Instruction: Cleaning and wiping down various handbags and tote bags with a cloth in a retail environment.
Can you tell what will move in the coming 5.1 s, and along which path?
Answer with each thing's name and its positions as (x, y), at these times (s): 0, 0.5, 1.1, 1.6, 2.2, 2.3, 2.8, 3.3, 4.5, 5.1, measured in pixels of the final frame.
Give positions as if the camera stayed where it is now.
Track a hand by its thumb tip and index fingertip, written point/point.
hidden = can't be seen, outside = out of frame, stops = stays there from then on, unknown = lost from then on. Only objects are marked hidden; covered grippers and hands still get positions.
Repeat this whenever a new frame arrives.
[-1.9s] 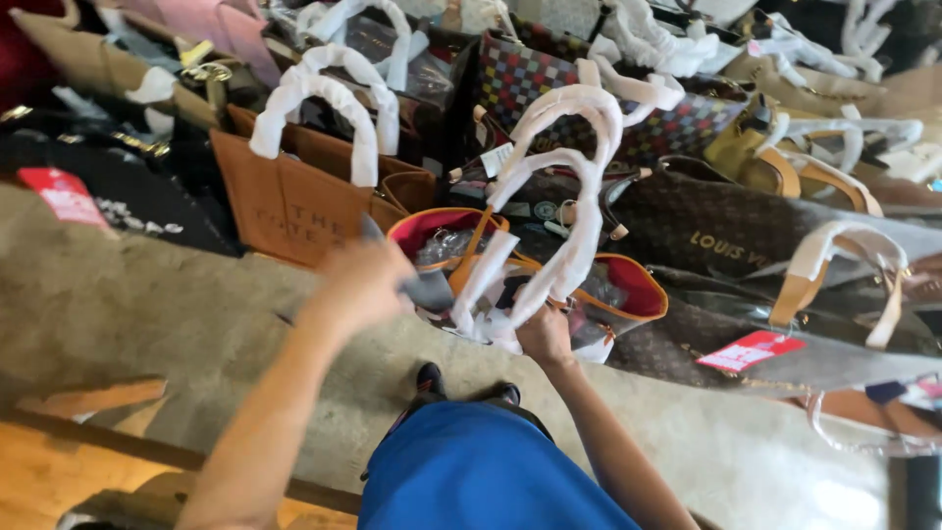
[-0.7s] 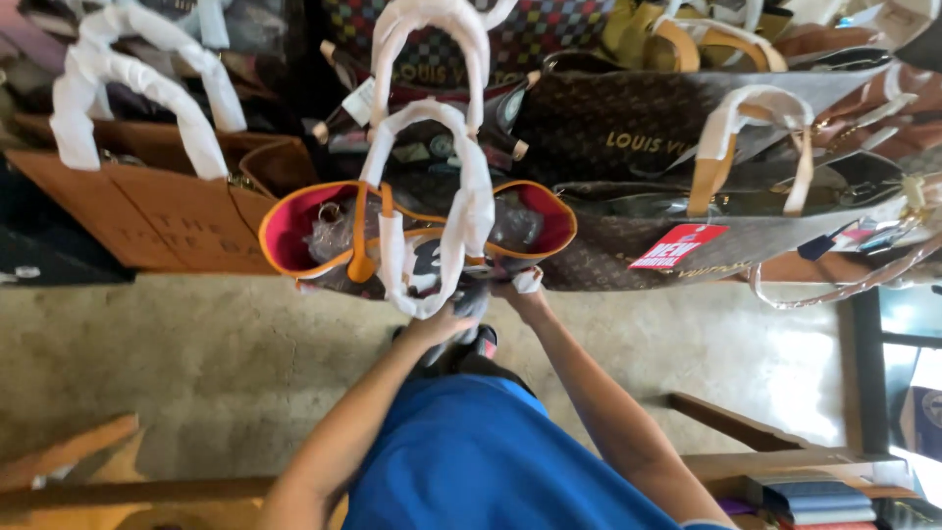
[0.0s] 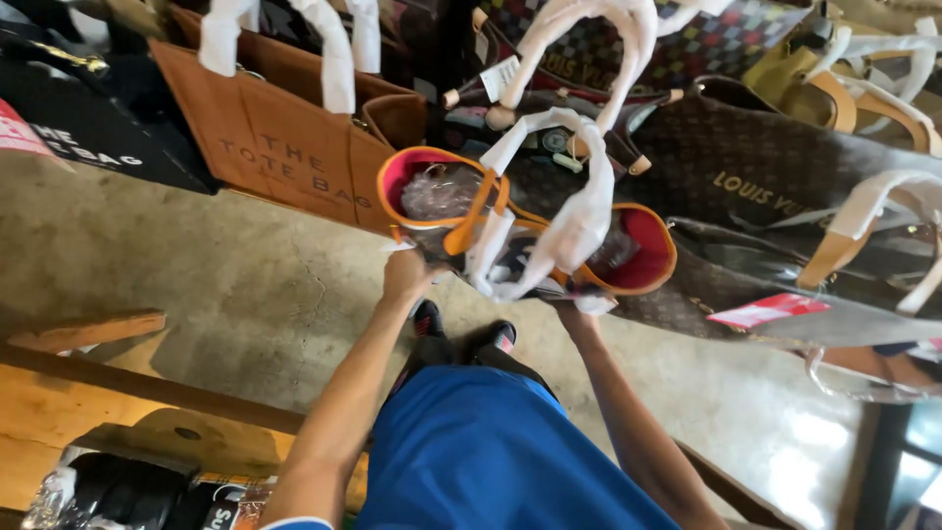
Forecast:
grey cleaning cloth: (441, 313) (460, 293) (486, 255) (498, 245) (536, 250) (538, 233) (489, 286) (445, 336) (393, 213) (505, 238)
cartoon-print tote with red lining and orange trim: (523, 236) (503, 232) (497, 234) (483, 226) (501, 227) (500, 225) (507, 232) (521, 236) (528, 230) (534, 245)
left hand: (448, 266)/(429, 259) (481, 314)/(451, 290) (602, 300)/(598, 246) (597, 228)/(586, 222) (640, 222)/(636, 220) (632, 224)/(627, 219) (654, 250)/(651, 228) (488, 311)/(486, 307) (412, 155)/(409, 162) (549, 214)/(537, 191)
right hand: (547, 292)/(555, 278) (585, 309)/(600, 283) (598, 283)/(625, 270) (675, 260)/(678, 231) (646, 295)/(673, 255) (620, 293)/(646, 271) (549, 326)/(562, 308) (490, 337)/(484, 304) (458, 283)/(461, 262) (578, 136)/(575, 107)

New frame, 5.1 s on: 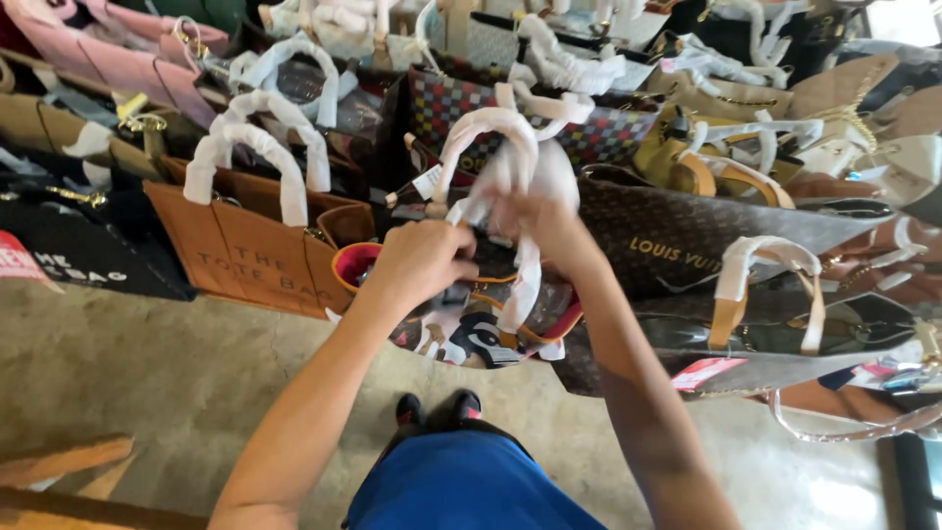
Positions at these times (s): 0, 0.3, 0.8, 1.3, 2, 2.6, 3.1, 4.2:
grey cleaning cloth: (439, 299) (446, 276) (485, 292) (394, 227) hidden hidden hidden (218, 240)
brown leather 'The Tote Bag': (258, 247) (258, 247) (258, 247) (258, 247) (258, 247) (258, 247) (258, 247) (204, 240)
left hand: (473, 275)/(461, 257) (467, 202)/(464, 199) (488, 317)/(512, 245) (393, 191)/(399, 160) (430, 182)/(428, 171) (443, 89)/(456, 75) (440, 79)/(460, 57) (224, 179)/(230, 159)
right hand: (485, 210)/(484, 190) (499, 213)/(502, 195) (522, 264)/(520, 258) (598, 204)/(601, 193) (560, 200)/(544, 183) (602, 158)/(653, 120) (474, 108)/(485, 60) (246, 173)/(251, 157)

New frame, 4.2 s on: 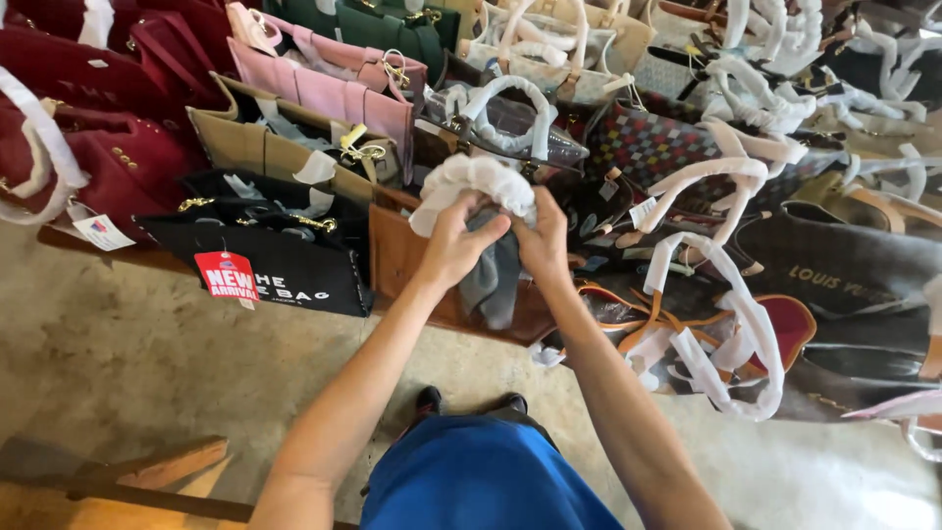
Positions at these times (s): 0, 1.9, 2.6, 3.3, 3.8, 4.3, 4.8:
grey cleaning cloth: (493, 277) hidden outside outside outside outside outside
brown leather 'The Tote Bag': (449, 272) outside outside outside outside outside outside
right hand: (504, 211)/(511, 197) outside outside outside outside outside outside

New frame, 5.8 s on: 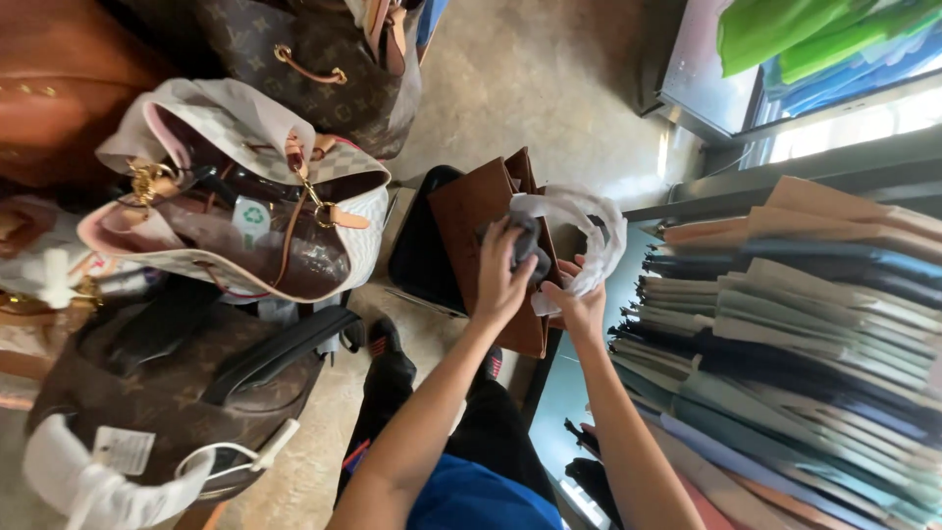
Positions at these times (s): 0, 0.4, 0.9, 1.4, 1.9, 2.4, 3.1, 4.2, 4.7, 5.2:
grey cleaning cloth: (525, 247) (526, 248) (469, 182) (460, 271) (486, 266) (557, 292) (660, 298) (492, 214) (487, 200) (524, 311)
brown leather 'The Tote Bag': (493, 250) (500, 252) (513, 252) (514, 253) (518, 254) (535, 253) (552, 251) (515, 272) (521, 263) (536, 265)
left hand: (528, 257)/(511, 228) (516, 253)/(501, 235) (493, 196)/(481, 177) (486, 285)/(477, 267) (504, 279)/(490, 270) (557, 299)/(537, 283) (632, 263)/(609, 244) (512, 312)/(494, 271) (513, 309)/(485, 264) (555, 346)/(517, 291)
right hand: (546, 286)/(578, 256) (544, 294)/(552, 261) (549, 295)/(557, 266) (554, 293)/(559, 267) (552, 291)/(562, 260) (649, 293)/(640, 264) (678, 307)/(679, 294) (488, 246)/(484, 228) (491, 243)/(489, 217) (537, 344)/(530, 327)

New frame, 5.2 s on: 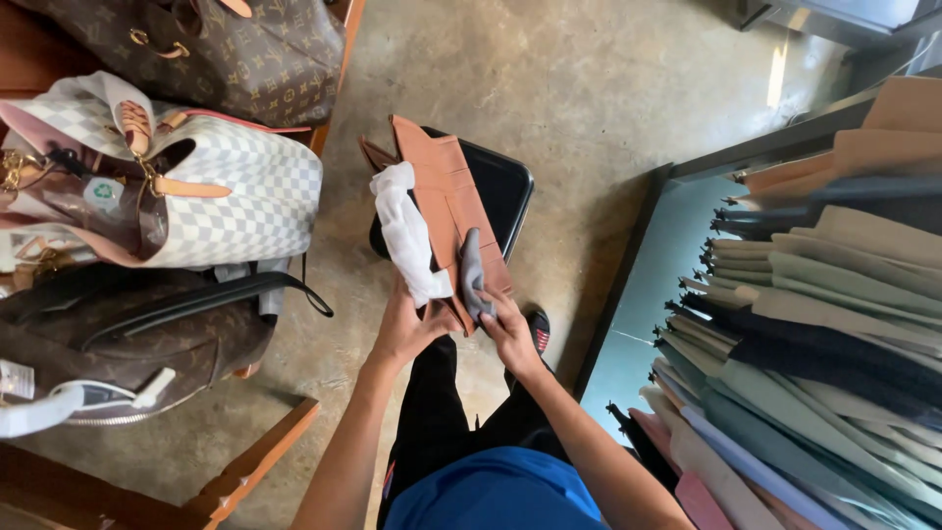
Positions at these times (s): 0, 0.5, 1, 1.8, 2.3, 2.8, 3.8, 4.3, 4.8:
grey cleaning cloth: (473, 274) (515, 296) (532, 310) (533, 324) (483, 256) (493, 215) (525, 87) (494, 127) (509, 186)
brown leather 'The Tote Bag': (439, 221) (466, 228) (475, 234) (457, 237) (451, 253) (428, 257) (432, 195) (420, 220) (437, 221)
left hand: (456, 311)/(423, 250) (507, 305)/(487, 259) (495, 242)/(491, 237) (480, 261)/(470, 253) (446, 320)/(439, 280) (404, 198)/(407, 200) (450, 186)/(463, 179) (476, 215)/(484, 196) (476, 202)/(481, 185)
right hand: (484, 311)/(480, 292) (512, 298)/(504, 299) (531, 309)/(524, 308) (531, 324)/(527, 315) (459, 266)/(464, 251) (461, 247)/(466, 227) (531, 123)/(523, 108) (514, 162)/(499, 148) (521, 201)/(510, 198)

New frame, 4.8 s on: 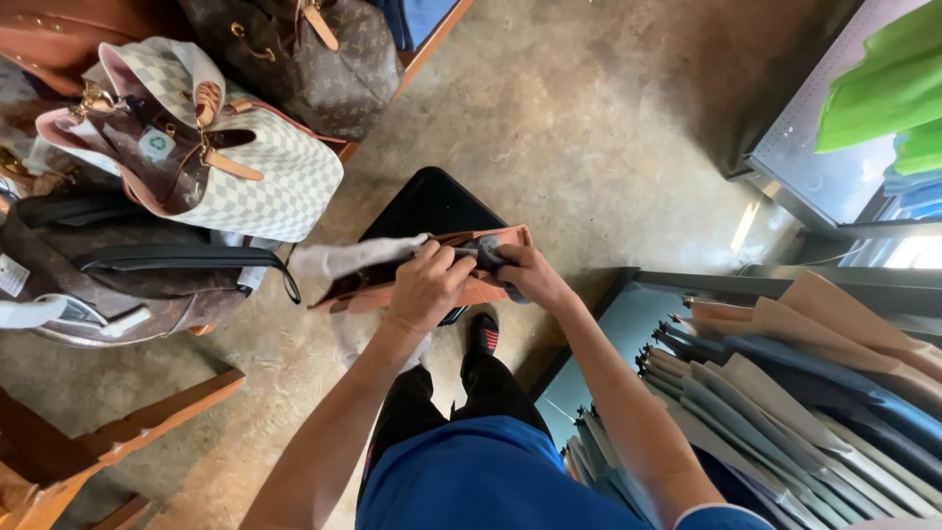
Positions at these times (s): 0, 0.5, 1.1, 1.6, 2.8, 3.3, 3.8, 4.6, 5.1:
grey cleaning cloth: (492, 259) (515, 255) (505, 221) (548, 228) (491, 253) (484, 279) (378, 341) outside outside
brown leather 'The Tote Bag': (424, 275) (431, 277) (418, 264) (453, 263) (451, 264) (441, 265) (415, 309) outside outside
left hand: (461, 271)/(469, 260) (488, 277)/(495, 270) (495, 259)/(493, 259) (520, 259)/(512, 234) (471, 253)/(481, 238) (471, 289)/(468, 270) (386, 382)/(358, 346) outside outside
right hand: (497, 275)/(489, 268) (518, 260)/(508, 250) (509, 236)/(501, 223) (556, 222)/(559, 209) (540, 286)/(501, 291) (511, 255)/(484, 253) (423, 280)/(391, 284) outside outside

